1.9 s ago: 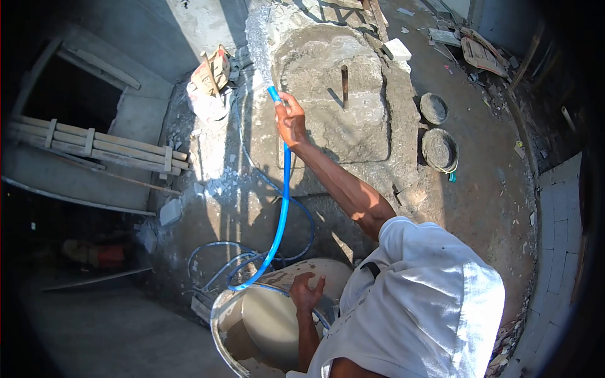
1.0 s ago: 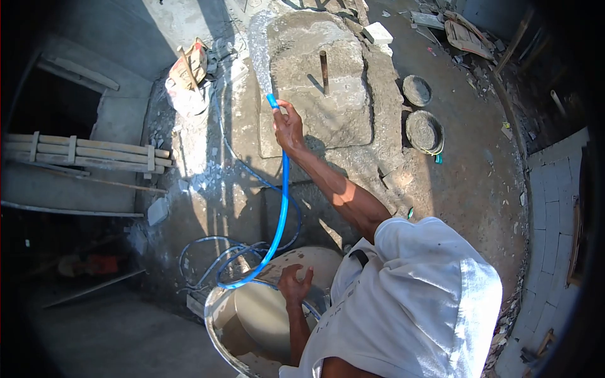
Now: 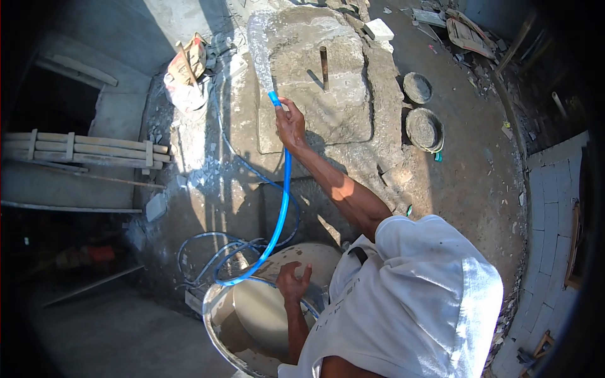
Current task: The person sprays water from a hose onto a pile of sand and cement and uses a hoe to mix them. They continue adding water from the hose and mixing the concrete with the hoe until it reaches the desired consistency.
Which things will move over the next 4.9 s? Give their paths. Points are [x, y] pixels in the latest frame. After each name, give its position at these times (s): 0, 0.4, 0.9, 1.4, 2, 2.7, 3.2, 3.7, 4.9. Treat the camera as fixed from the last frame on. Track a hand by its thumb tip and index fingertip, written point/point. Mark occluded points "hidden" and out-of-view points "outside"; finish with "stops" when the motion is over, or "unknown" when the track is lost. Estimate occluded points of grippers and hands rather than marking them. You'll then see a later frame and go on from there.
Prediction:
blue water hose: [283, 219] [282, 219] [283, 218] [285, 218] [285, 219] [285, 220] [285, 219] [286, 221] [313, 246]
right hand: [276, 106]/[277, 98] [275, 105]/[275, 100] [279, 105]/[278, 98] [278, 106]/[277, 100] [275, 107]/[276, 100] [283, 106]/[285, 98] [282, 107]/[282, 100] [282, 108]/[281, 101] [258, 157]/[255, 155]

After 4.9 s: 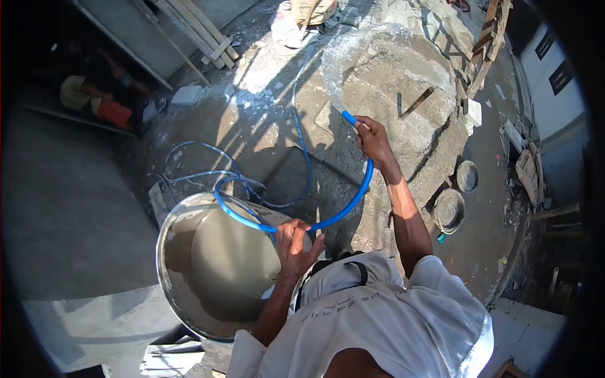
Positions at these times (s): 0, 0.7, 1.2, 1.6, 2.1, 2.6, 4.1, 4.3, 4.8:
blue water hose: [320, 226] [248, 227] [236, 212] [237, 187] stops
left hand: [317, 233]/[308, 227] [257, 280]/[252, 266] [227, 306]/[229, 302] [234, 261]/[217, 265] [230, 221]/[218, 217] [278, 226]/[247, 222] [286, 231]/[255, 217] [282, 231]/[254, 215] [279, 230]/[249, 217]
right hand: [356, 121]/[352, 118] [228, 286]/[232, 283] [223, 302]/[215, 288] [258, 297]/[246, 287] [377, 244]/[378, 239] [407, 248]/[406, 249] [398, 258]/[398, 258] [395, 286]/[396, 285] [397, 281]/[398, 280]

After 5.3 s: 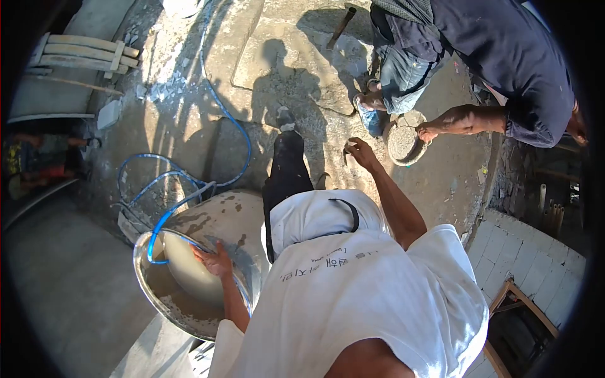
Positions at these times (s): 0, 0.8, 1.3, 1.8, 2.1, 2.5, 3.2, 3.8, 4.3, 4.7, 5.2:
wooden-handled hoe: [340, 28] [340, 28] [340, 28] [340, 28] [340, 28] [338, 28] [326, 54] outside outside outside outside
left hand: [218, 240]/[189, 242] [218, 233]/[198, 237] [195, 80]/[193, 87] outside/[312, 2] outside outside [315, 68]/[306, 69] outside outside outside outside
right hand: [347, 147]/[349, 139] [311, 92]/[312, 91] [394, 75]/[394, 84] [417, 68]/[417, 71] [408, 9]/[406, 14] [343, 22]/[348, 32] [318, 49]/[323, 52] outside outside outside outside

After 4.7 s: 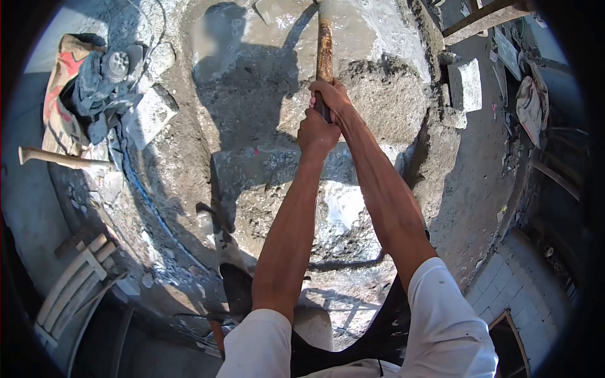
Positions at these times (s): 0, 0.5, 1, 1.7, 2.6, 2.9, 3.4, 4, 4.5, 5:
wooden-handled hoe: [324, 52] [313, 55] [261, 122] [252, 120] [249, 114] [254, 163] [327, 116] [418, 107] [416, 149] [418, 153]
left hand: [336, 129]/[314, 120] [299, 158]/[281, 141] [263, 218]/[244, 205] [265, 217]/[246, 208] [268, 223]/[258, 218] [276, 248]/[268, 242] [339, 223]/[330, 218] [401, 199]/[392, 196] [411, 235]/[402, 233] [412, 234]/[405, 231]
right hand: [312, 86]/[318, 83] [281, 104]/[288, 102] [237, 177]/[246, 171] [237, 184]/[246, 176] [222, 147]/[229, 143] [241, 173]/[248, 167] [310, 132]/[319, 128] [404, 109]/[409, 109] [410, 161]/[414, 155] [410, 163]/[415, 158]

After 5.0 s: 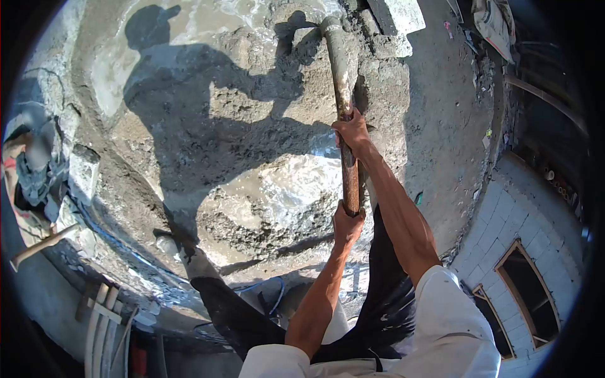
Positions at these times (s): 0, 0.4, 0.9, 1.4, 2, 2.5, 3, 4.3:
wooden-handled hoe: [344, 104] [289, 60] [326, 134] [320, 184] [338, 182] [225, 93] [185, 145] [139, 188]
left hand: [363, 206]/[354, 205] [309, 180]/[296, 179] [321, 247]/[308, 243] [331, 273]/[319, 267] [324, 270]/[315, 259] [218, 206]/[205, 195] [197, 245]/[185, 237] [193, 266]/[183, 261]
right hand: [332, 122]/[340, 112] [271, 78]/[277, 78] [301, 163]/[306, 161] [307, 196]/[314, 191] [322, 189]/[326, 190] [217, 90]/[217, 96] [176, 156]/[179, 160] [138, 207]/[141, 207]

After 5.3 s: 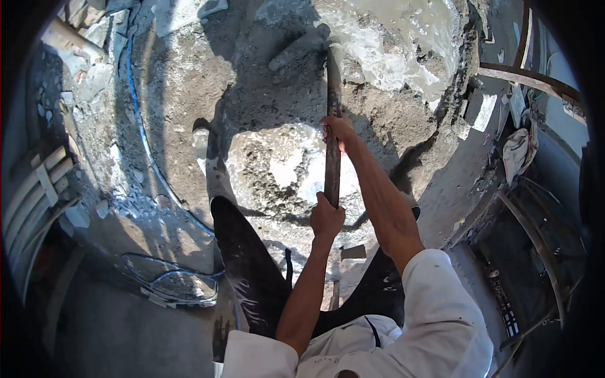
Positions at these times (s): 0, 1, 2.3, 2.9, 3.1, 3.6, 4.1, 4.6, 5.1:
wooden-handled hoe: [334, 115] [405, 173] [371, 202] [322, 150] [358, 194] [387, 191] [368, 194] [372, 199] [437, 145]
left hand: [339, 204]/[324, 194] [375, 248]/[368, 239] [346, 277]/[338, 268] [343, 232]/[332, 226] [356, 271]/[345, 261] [351, 258]/[347, 247] [346, 279]/[335, 266] [355, 283]/[343, 270] [422, 209]/[417, 200]
right hand: [321, 116]/[327, 115] [394, 179]/[396, 179] [358, 211]/[363, 209] [314, 158]/[318, 154] [347, 202]/[351, 201] [374, 194]/[375, 200] [357, 202]/[357, 202] [365, 194]/[368, 194] [431, 139]/[435, 141]

